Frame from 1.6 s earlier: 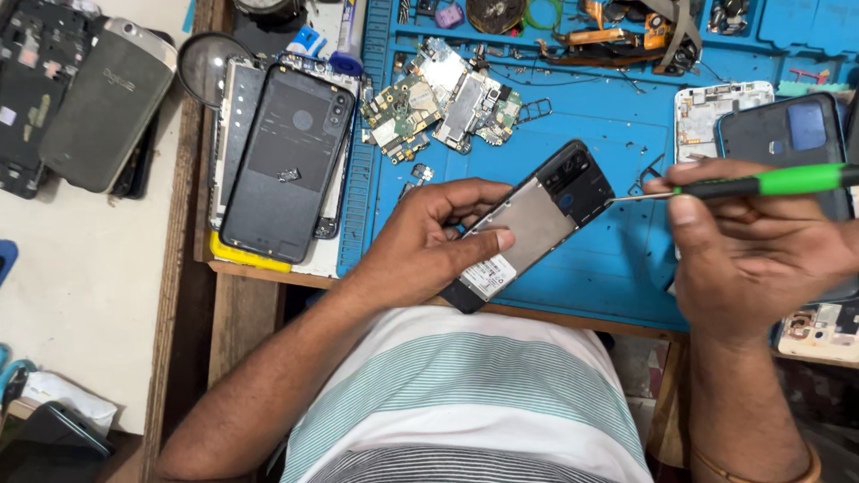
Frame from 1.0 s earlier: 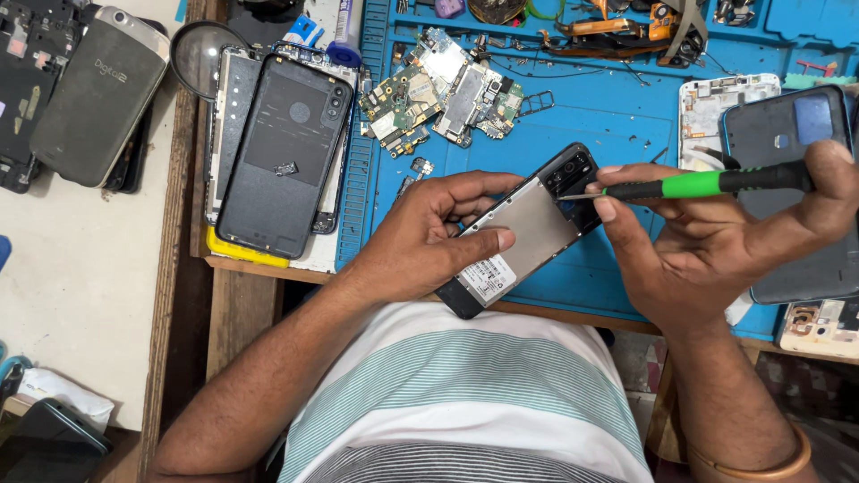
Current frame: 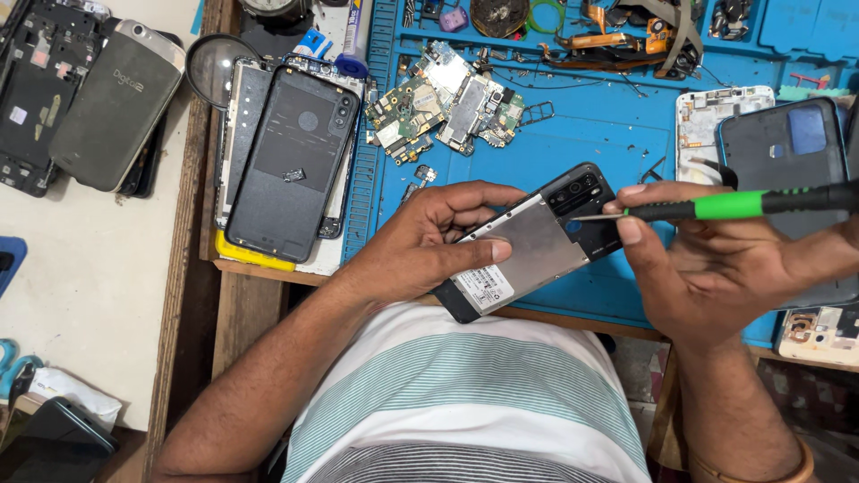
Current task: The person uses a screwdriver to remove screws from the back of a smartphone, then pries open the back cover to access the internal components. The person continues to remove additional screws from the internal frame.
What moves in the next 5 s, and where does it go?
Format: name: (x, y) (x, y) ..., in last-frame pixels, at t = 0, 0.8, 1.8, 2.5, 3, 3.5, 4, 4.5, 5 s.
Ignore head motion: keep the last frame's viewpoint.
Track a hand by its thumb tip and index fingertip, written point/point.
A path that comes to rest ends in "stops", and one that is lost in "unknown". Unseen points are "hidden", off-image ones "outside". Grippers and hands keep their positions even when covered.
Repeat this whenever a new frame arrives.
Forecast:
green and black precision screwdriver: (718, 207) (699, 211) (702, 213) (707, 213) (706, 212) (696, 210) (702, 209) (694, 211) (695, 210)
right hand: (631, 222)/(674, 207) (617, 231)/(663, 238) (622, 232)/(661, 242) (618, 228)/(663, 237) (619, 227)/(659, 233) (617, 227)/(665, 219) (618, 223)/(674, 214) (613, 230)/(661, 218) (619, 232)/(673, 211)

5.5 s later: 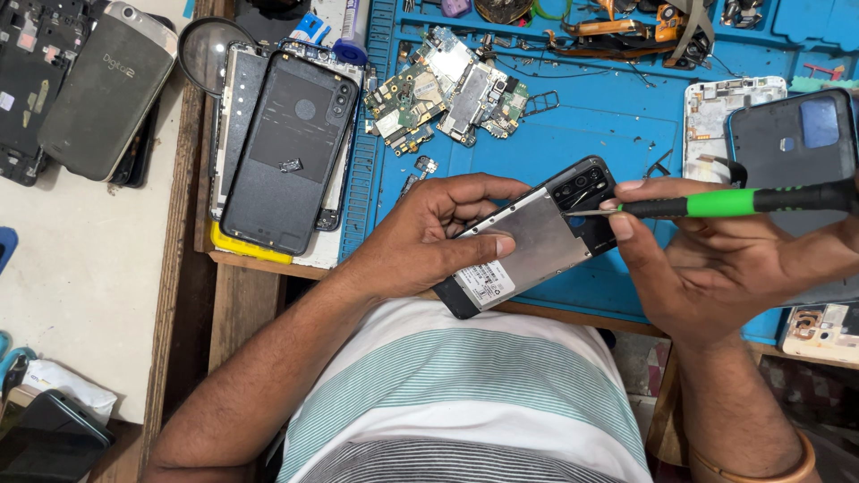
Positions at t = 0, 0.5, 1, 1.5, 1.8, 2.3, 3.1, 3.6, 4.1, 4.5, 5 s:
black smartphone with exposed silver back plate: (529, 237) (529, 237) (527, 233) (528, 221) (527, 221) (487, 188) (515, 244) (511, 241) (512, 234) (502, 206) (535, 200)
green and black precision screwdriver: (714, 204) (717, 204) (720, 202) (733, 198) (746, 196) (782, 189) (784, 177) (777, 175) (775, 170) (742, 160) (758, 198)
left hand: (512, 247)/(528, 197) (513, 247)/(529, 197) (511, 237)/(527, 178) (520, 293)/(507, 184) (501, 266)/(498, 197) (456, 175)/(460, 154) (474, 271)/(493, 254) (476, 292)/(484, 256) (484, 290)/(507, 192) (497, 254)/(481, 175) (503, 225)/(489, 190)
right hand: (628, 221)/(689, 209) (626, 219)/(681, 209) (630, 213)/(696, 198) (644, 203)/(760, 167) (661, 204)/(738, 169) (712, 181)/(729, 174) (740, 186)/(763, 170) (719, 181)/(741, 166) (727, 170)/(735, 160) (682, 188)/(807, 137) (676, 201)/(698, 190)

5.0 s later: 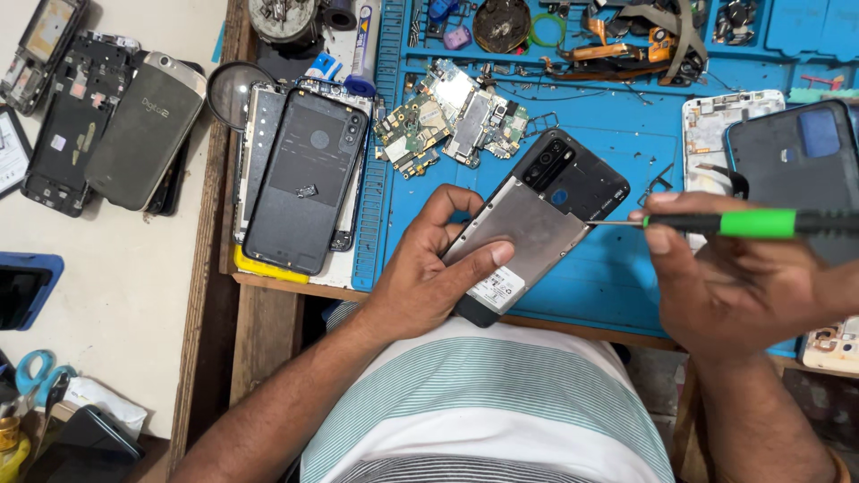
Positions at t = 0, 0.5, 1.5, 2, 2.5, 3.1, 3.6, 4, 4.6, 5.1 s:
black smartphone with exposed silver back plate: (532, 228) (529, 226) (528, 233) (525, 227) (524, 223) (529, 229) (524, 233) (533, 239) (531, 236) (524, 249)
green and black precision screwdriver: (741, 223) (721, 252) (734, 185) (735, 212) (741, 217) (717, 249) (728, 197) (742, 176) (720, 192) (655, 262)
left hand: (502, 252)/(490, 220) (499, 250)/(489, 218) (478, 242)/(483, 227) (478, 250)/(491, 198) (477, 252)/(489, 201) (481, 252)/(492, 202) (484, 263)/(497, 205) (488, 267)/(501, 208) (489, 271)/(504, 210) (505, 293)/(519, 215)
right hand: (665, 227)/(685, 216) (630, 240)/(686, 228) (677, 210)/(816, 149) (667, 211)/(672, 207) (669, 218)/(680, 207) (635, 237)/(675, 209) (656, 217)/(787, 174) (678, 203)/(851, 138) (663, 220)/(782, 167) (587, 250)/(627, 224)

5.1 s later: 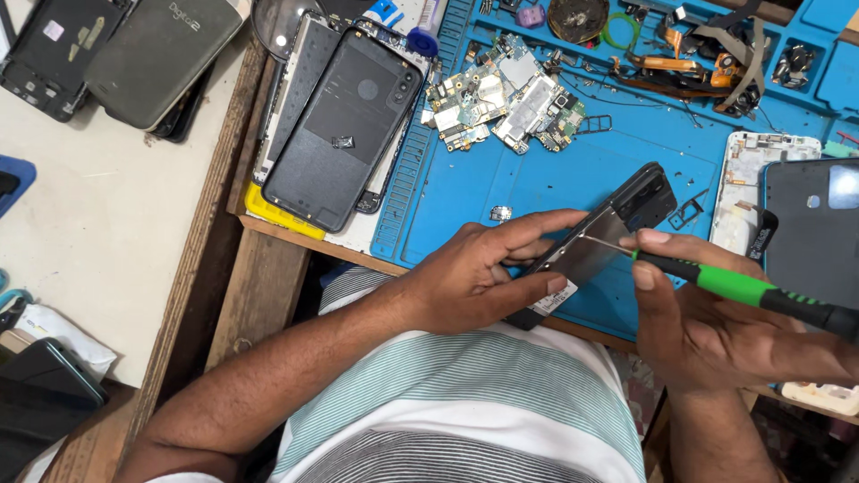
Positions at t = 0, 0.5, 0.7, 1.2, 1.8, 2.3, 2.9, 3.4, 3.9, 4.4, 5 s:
black smartphone with exposed silver back plate: (588, 247) (584, 251) (583, 250) (570, 254) (585, 262) (591, 269) (587, 263) (601, 273) (581, 265) (586, 271) (591, 259)
green and black precision screwdriver: (725, 282) (725, 287) (712, 292) (687, 252) (640, 132) (767, 279) (733, 298) (638, 220) (635, 303) (604, 176) (792, 170)
left hand: (560, 288)/(587, 211) (563, 292)/(587, 218) (563, 302)/(586, 216) (544, 295)/(575, 210) (535, 322)/(583, 219) (546, 293)/(581, 258) (540, 288)/(571, 259) (542, 287)/(573, 269) (540, 286)/(570, 259) (541, 288)/(568, 268) (550, 261)/(571, 222)
right hand: (648, 259)/(702, 239) (652, 261)/(783, 262) (635, 261)/(707, 248) (628, 242)/(712, 232) (624, 186)/(665, 64) (705, 276)/(721, 269) (657, 278)/(800, 262) (599, 263)/(676, 148) (590, 285)/(614, 243) (582, 238)/(610, 86) (706, 201)/outside

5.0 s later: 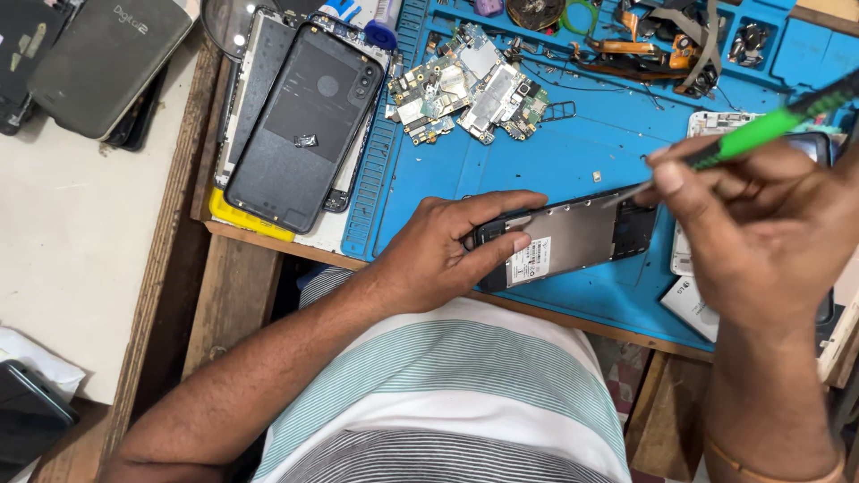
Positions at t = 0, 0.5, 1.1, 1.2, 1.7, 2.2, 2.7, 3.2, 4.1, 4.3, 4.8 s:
black smartphone with exposed silver back plate: (564, 239) (576, 240) (561, 237) (559, 236) (550, 232) (548, 234) (551, 230) stops
green and black precision screwdriver: (746, 138) (699, 197) (640, 172) (626, 172) (623, 170) (613, 172) (597, 175) (591, 171) (610, 171) (602, 170) (597, 170)
left hand: (524, 244)/(542, 204) (531, 243)/(539, 204) (527, 258)/(516, 208) (527, 259)/(514, 206) (521, 261)/(508, 204) (520, 258)/(512, 208) (523, 296)/(509, 202) stops
right hand: (669, 175)/(845, 72) (646, 220)/(804, 174) (601, 195)/(725, 140) (591, 193)/(709, 132) (587, 190)/(694, 133) (580, 188)/(683, 132) (559, 189)/(655, 128) (555, 185)/(639, 135) (569, 181)/(665, 133) (570, 186)/(658, 135) (571, 180)/(657, 135)

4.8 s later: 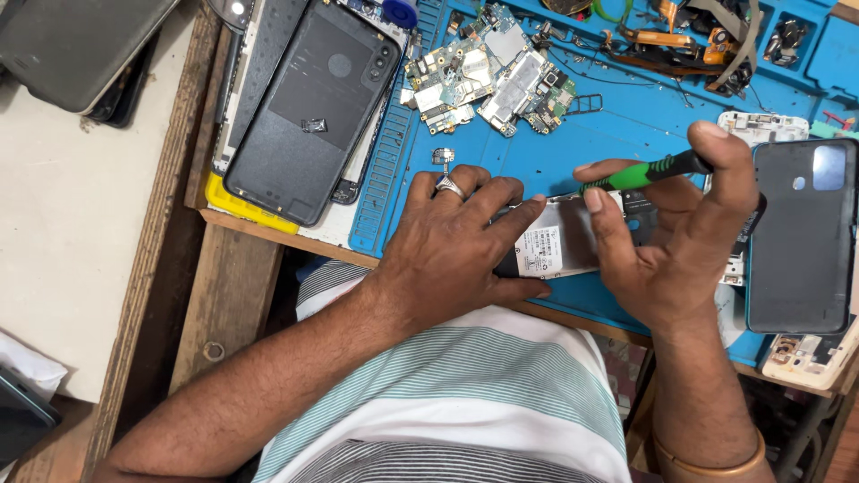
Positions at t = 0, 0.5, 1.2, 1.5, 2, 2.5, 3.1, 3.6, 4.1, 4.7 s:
black smartphone with exposed silver back plate: (574, 235) (582, 235) (573, 233) (571, 235) (556, 236) (572, 234) (583, 220) (582, 221) stops
green and black precision screwdriver: (629, 177) (634, 182) (624, 181) (624, 184) (635, 184) (641, 175) (636, 171) (672, 161) (653, 166) (655, 165)
left hand: (537, 302)/(532, 207) (541, 301)/(536, 206) (535, 303)/(542, 174) (529, 306)/(542, 169) (518, 300)/(539, 173) (530, 295)/(543, 168) (543, 286)/(547, 161) (544, 287)/(549, 163) (545, 226)/(538, 188) (544, 229)/(532, 193)
right hand: (596, 184)/(704, 143) (578, 201)/(705, 147) (586, 191)/(702, 142) (592, 199)/(693, 149) (589, 192)/(699, 153) (597, 187)/(724, 141) (591, 186)/(712, 132) (621, 174)/(763, 128) (610, 184)/(746, 128) (607, 178)/(742, 128)

